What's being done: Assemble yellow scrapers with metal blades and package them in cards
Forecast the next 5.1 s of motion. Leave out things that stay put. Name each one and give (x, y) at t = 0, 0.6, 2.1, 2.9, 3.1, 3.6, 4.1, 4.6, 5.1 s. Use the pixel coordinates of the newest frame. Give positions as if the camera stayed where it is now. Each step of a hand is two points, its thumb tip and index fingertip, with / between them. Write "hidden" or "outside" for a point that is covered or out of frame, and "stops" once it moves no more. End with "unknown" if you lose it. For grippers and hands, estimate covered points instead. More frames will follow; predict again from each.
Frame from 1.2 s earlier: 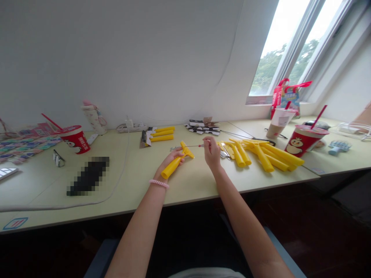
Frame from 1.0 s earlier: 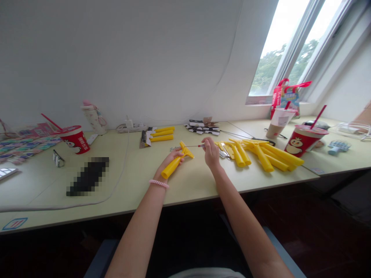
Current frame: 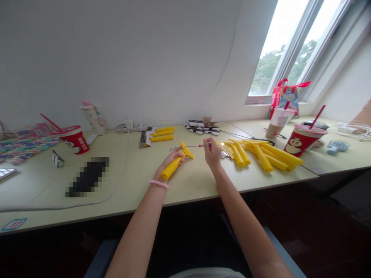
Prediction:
yellow scraper with blade: (174, 163) (175, 164) (175, 164) (175, 163) (174, 161) (176, 163) (178, 165) (179, 166) (185, 156)
small red-handled screwdriver: (200, 145) (200, 145) (200, 144) (207, 141) (206, 145) (199, 149) (202, 148) stops
right hand: (205, 141)/(205, 145) (204, 141)/(206, 144) (204, 141)/(204, 143) (213, 139)/(210, 138) (208, 146)/(206, 144) (201, 144)/(199, 141) (196, 137)/(197, 134) (199, 134)/(198, 134) (196, 120)/(202, 116)

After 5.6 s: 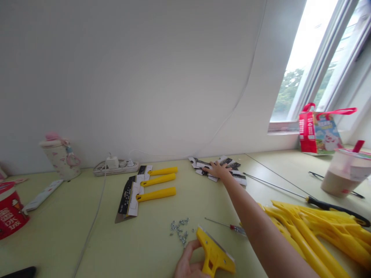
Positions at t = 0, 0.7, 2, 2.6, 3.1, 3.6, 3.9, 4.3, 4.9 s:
yellow scraper with blade: (211, 267) outside outside outside outside outside outside outside outside
pile of black and white packaging cards: (218, 170) (219, 188) (238, 220) stops
left hand: (210, 273)/(208, 243) outside/(199, 246) outside/(196, 268) outside outside outside/(218, 276) outside (180, 263)/(193, 255) (185, 274)/(180, 242)
right hand: (203, 167)/(210, 163) (207, 185)/(217, 179) outside outside outside outside/(241, 230) outside/(233, 256) outside/(253, 271) outside

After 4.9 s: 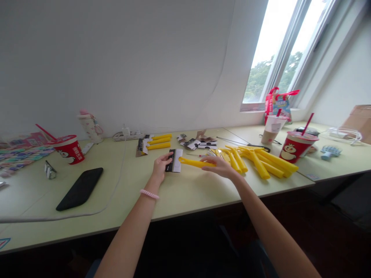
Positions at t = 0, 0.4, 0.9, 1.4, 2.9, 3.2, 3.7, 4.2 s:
yellow scraper with blade: (191, 162) (154, 149) (157, 148) stops
black and white packaging card: (174, 161) (137, 153) (142, 149) (142, 146) stops
yellow scraper handle: (239, 161) (239, 161) (239, 161) (238, 158) (178, 164) (169, 173) (179, 181) (179, 183)
left hand: (172, 158)/(170, 151) (134, 154)/(132, 149) (148, 155)/(144, 151) (149, 155)/(149, 151) (167, 148)/(169, 146) (166, 153)/(168, 154) (183, 159)/(181, 160) (186, 162)/(185, 163)
right hand: (203, 166)/(200, 161) (202, 166)/(198, 163) (203, 168)/(199, 167) (239, 160)/(238, 156) (185, 166)/(176, 163) (194, 157)/(191, 155) (214, 158)/(219, 157) (218, 155)/(218, 159)

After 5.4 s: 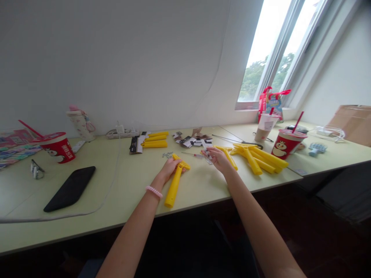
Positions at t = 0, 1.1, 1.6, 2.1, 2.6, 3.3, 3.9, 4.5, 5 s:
metal scraper blade: (206, 148) (208, 146) (208, 149) (211, 148) (210, 146) (207, 148) (206, 147) (183, 157) (177, 153)
right hand: (207, 151)/(207, 149) (210, 148)/(209, 145) (210, 146)/(211, 149) (206, 151)/(207, 149) (207, 147)/(207, 151) (204, 151)/(203, 153) (204, 153)/(204, 150) (188, 161)/(184, 162) (181, 156)/(178, 155)

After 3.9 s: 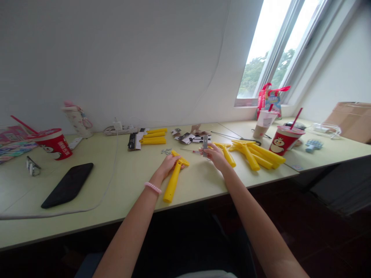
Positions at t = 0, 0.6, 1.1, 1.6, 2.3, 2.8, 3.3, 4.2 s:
metal scraper blade: (205, 143) (182, 153) (175, 149) stops
yellow plastic clamp plate: hidden (219, 151) (219, 151) (219, 151) (219, 151) (219, 151) (214, 148) (194, 141)
left hand: (182, 156)/(180, 157) (185, 156)/(185, 156) (178, 150)/(177, 151) (168, 148)/(169, 151) (174, 148)/(177, 154) (168, 148)/(171, 152) (170, 149)/(172, 153) (171, 149)/(173, 154)
right hand: (203, 150)/(203, 146) (187, 157)/(183, 158) (180, 152)/(177, 151) (182, 150)/(180, 152) (183, 151)/(186, 154) (188, 149)/(186, 151) (214, 148)/(217, 148) (198, 139)/(201, 133)

